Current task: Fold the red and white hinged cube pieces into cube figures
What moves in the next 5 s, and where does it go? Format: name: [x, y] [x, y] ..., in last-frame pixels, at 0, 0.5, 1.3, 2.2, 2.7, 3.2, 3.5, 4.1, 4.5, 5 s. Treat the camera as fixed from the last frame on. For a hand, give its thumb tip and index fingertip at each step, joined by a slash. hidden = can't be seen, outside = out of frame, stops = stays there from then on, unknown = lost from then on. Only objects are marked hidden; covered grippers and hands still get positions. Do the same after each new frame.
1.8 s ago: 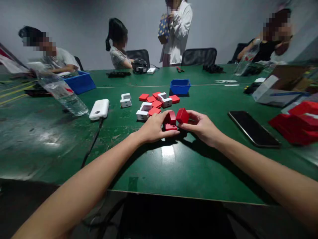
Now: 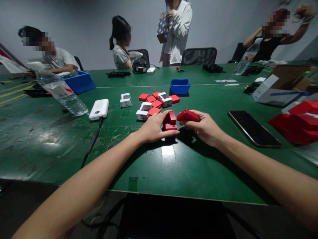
red hinged cube body: [171, 121] [168, 119] [172, 129] [171, 121] [174, 119] [174, 119] [175, 119] [175, 120] stops
red square cube piece: [188, 116] [184, 117] [181, 126] stops
left hand: [179, 134]/[173, 113] [177, 131]/[164, 105] [182, 141]/[177, 111] [180, 147]/[177, 109] [176, 122]/[176, 112] [178, 123]/[176, 112] [178, 124]/[176, 112] [177, 124]/[177, 111] [180, 124]/[176, 115] [182, 125]/[181, 118]
right hand: [181, 124]/[183, 115] [177, 124]/[181, 112] [175, 136]/[171, 118] [177, 132]/[175, 115] [177, 132]/[176, 116] [175, 133]/[176, 118] [175, 133]/[176, 118] [177, 129]/[173, 117] stops

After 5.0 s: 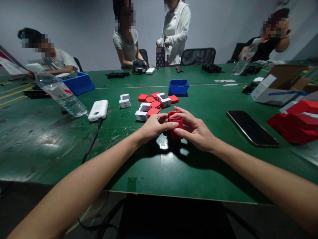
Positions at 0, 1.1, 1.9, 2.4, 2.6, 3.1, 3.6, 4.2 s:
right hand: [174, 131]/[170, 118] [174, 131]/[170, 119] [171, 139]/[170, 116] stops

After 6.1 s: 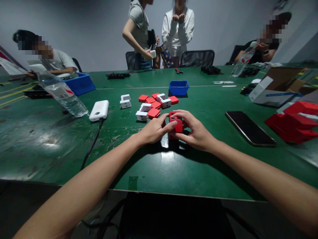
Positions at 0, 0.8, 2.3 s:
left hand: [177, 122]/[174, 119] [172, 116]/[172, 115] [181, 124]/[175, 118]

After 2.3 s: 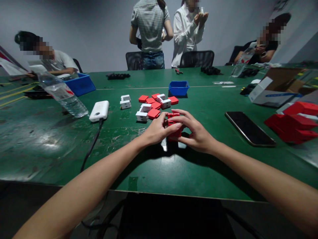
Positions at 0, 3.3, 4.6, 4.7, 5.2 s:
white hinged cube piece: [144, 113] [143, 110] [161, 124] [161, 124] [161, 121]
left hand: [181, 125]/[175, 118] [152, 120]/[144, 117] [169, 118]/[163, 118] [167, 119]/[163, 116] [165, 119]/[161, 111]

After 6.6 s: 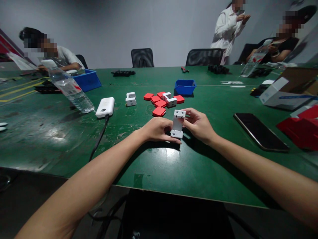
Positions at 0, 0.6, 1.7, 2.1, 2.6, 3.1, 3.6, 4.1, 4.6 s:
white hinged cube piece: [178, 124] [178, 122] [175, 122] [174, 121] [178, 116] [181, 115] [175, 115] [174, 119] [174, 122]
left hand: [180, 145]/[169, 134] [181, 141]/[171, 126] [178, 137]/[176, 110] [177, 139]/[175, 109] [176, 129]/[172, 111] [176, 123]/[170, 109] [176, 121]/[169, 108] [174, 127]/[167, 113] [174, 129]/[169, 117]
right hand: [177, 119]/[179, 114] [176, 123]/[177, 115] [175, 134]/[172, 109] [175, 136]/[171, 108] [188, 104]/[176, 113] [192, 106]/[182, 111] [184, 108]/[177, 118] [177, 126]/[176, 115] [180, 129]/[178, 118]

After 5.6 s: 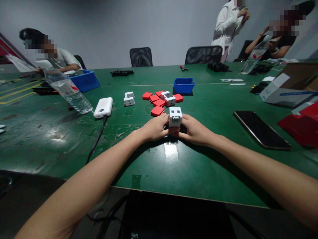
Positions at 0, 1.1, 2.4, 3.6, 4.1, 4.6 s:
left hand: [176, 130]/[174, 125] [175, 123]/[172, 125] [174, 117]/[166, 115] [174, 119]/[169, 111] [178, 121]/[174, 110] [177, 117]/[173, 113]
right hand: [173, 133]/[171, 126] [174, 127]/[172, 126] [172, 135]/[175, 131] [173, 134]/[172, 128] stops

